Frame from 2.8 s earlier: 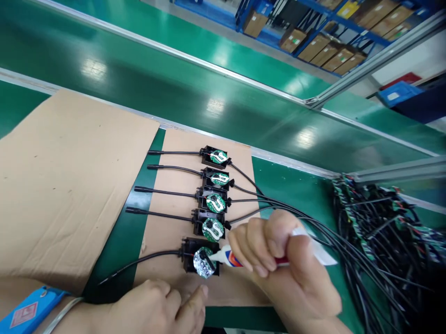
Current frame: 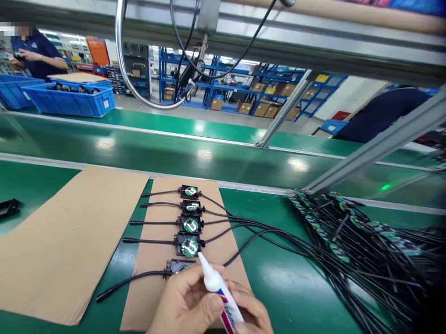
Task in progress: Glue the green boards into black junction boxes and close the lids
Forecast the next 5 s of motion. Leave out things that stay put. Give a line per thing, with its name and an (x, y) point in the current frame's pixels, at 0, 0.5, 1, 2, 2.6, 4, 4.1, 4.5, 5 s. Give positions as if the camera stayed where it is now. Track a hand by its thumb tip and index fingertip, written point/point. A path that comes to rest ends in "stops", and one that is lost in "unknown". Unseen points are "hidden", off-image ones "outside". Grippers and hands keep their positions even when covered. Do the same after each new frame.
white glue tube: (222, 297) (252, 189) (260, 190) (263, 197) stops
left hand: (221, 299)/(225, 271) (196, 274)/(200, 252) (157, 277)/(164, 261) (168, 267)/(168, 276) (164, 265)/(175, 265) (164, 302)/(175, 272) (166, 300)/(175, 270) (179, 281)/(187, 281) (175, 280)/(190, 276)

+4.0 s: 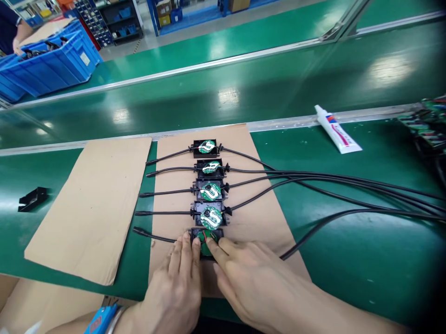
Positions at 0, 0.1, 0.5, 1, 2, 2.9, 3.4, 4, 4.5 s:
left hand: (188, 275)/(197, 245) (189, 273)/(197, 242) (200, 260)/(210, 258) (195, 259)/(213, 252) (199, 258)/(216, 237) (191, 212)/(191, 221) (189, 214)/(197, 218) (193, 210)/(186, 226) (189, 216)/(188, 222)
right hand: (219, 267)/(206, 243) (220, 266)/(207, 243) (239, 273)/(230, 265) (234, 246)/(238, 261) (238, 233)/(235, 240) (242, 224)/(237, 232) (223, 225)/(213, 223) (222, 225)/(213, 223) (220, 228)/(212, 221)

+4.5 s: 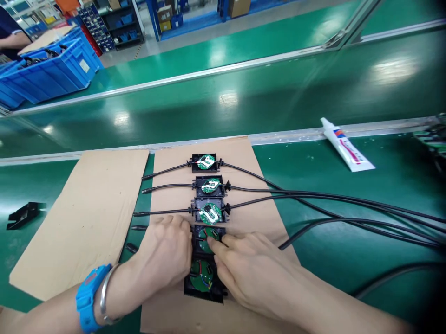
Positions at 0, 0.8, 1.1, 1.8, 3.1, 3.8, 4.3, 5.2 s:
black junction box with green board and cables: (208, 240) (209, 242) (211, 241) (213, 242) (203, 250) stops
left hand: (185, 240)/(185, 245) (199, 256)/(209, 258) (194, 255)/(210, 259) (203, 263)/(223, 245) (185, 209)/(192, 214) (190, 210)/(194, 215) (189, 214)/(191, 220) (182, 229)/(200, 207)
right hand: (220, 256)/(211, 245) (242, 262)/(234, 258) (240, 253)/(238, 266) (242, 248)/(239, 257) (258, 235)/(235, 235) (223, 223)/(210, 212) (222, 224)/(212, 215) (220, 222)/(213, 221)

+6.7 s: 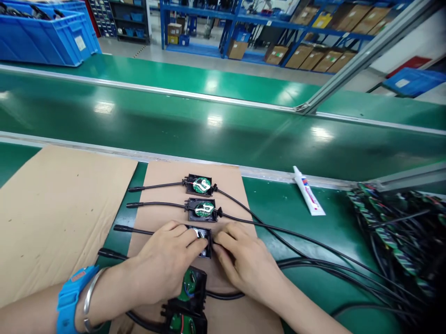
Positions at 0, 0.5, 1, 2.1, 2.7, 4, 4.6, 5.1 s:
black junction box with green board and cables: (198, 241) (196, 241) (188, 235) (193, 254) stops
left hand: (184, 265)/(209, 242) (180, 242)/(198, 236) (172, 234)/(172, 239) (186, 203)/(186, 209) (187, 209)/(189, 214) (177, 220)/(195, 207) (195, 225)/(203, 227) (195, 227)/(206, 225)
right hand: (220, 244)/(216, 250) (224, 247)/(210, 242) (166, 261)/(175, 250) (224, 219)/(215, 220) (213, 223)/(203, 218) (213, 226)/(208, 225) (228, 225)/(232, 234) (228, 221)/(228, 233)

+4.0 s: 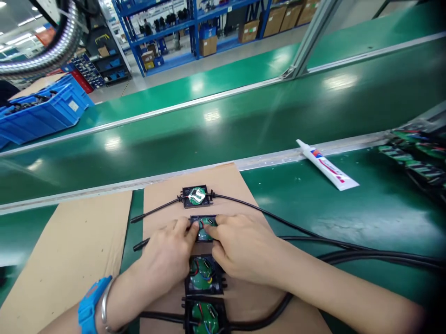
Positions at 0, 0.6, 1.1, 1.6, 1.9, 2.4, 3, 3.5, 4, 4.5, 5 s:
black junction box with green board and cables: (204, 228) (205, 228) (206, 228) (206, 228) (204, 229) (204, 239) stops
left hand: (180, 243)/(197, 222) (198, 243)/(208, 243) (198, 246)/(211, 240) (197, 244)/(212, 235) (191, 248)/(216, 231) (186, 235)/(204, 219) (176, 195)/(180, 199) (175, 194)/(179, 197) (177, 197)/(181, 197) (175, 194)/(175, 206) (169, 203)/(179, 194)
right hand: (216, 240)/(214, 240) (231, 234)/(238, 245) (231, 229)/(235, 243) (227, 231)/(226, 241) (228, 227)/(222, 230) (227, 220)/(220, 223) (212, 200)/(201, 199) (207, 197)/(194, 197) (202, 199)/(194, 198) (201, 203)/(196, 204) (201, 203)/(197, 205)

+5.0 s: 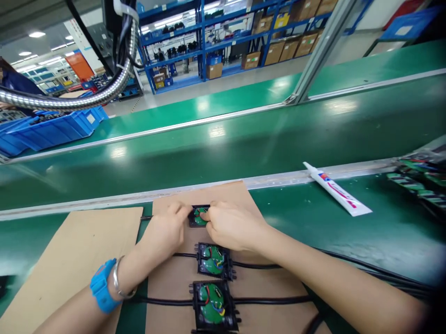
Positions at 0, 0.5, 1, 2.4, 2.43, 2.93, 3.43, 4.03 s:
black junction box with green board and cables: (200, 216) (199, 216) (201, 215) (204, 215) (203, 216) (203, 216) (194, 217) (192, 222)
left hand: (179, 218)/(188, 210) (187, 221)/(194, 215) (192, 226)/(201, 227) (193, 231)/(210, 221) (193, 231)/(210, 221) (198, 228)/(210, 216) (181, 214)/(184, 213) (175, 243)/(179, 238)
right hand: (212, 221)/(206, 223) (218, 221)/(203, 217) (221, 225)/(222, 230) (219, 214)/(215, 218) (219, 214)/(215, 218) (217, 214)/(213, 218) (205, 219)/(197, 213) (202, 258)/(194, 238)

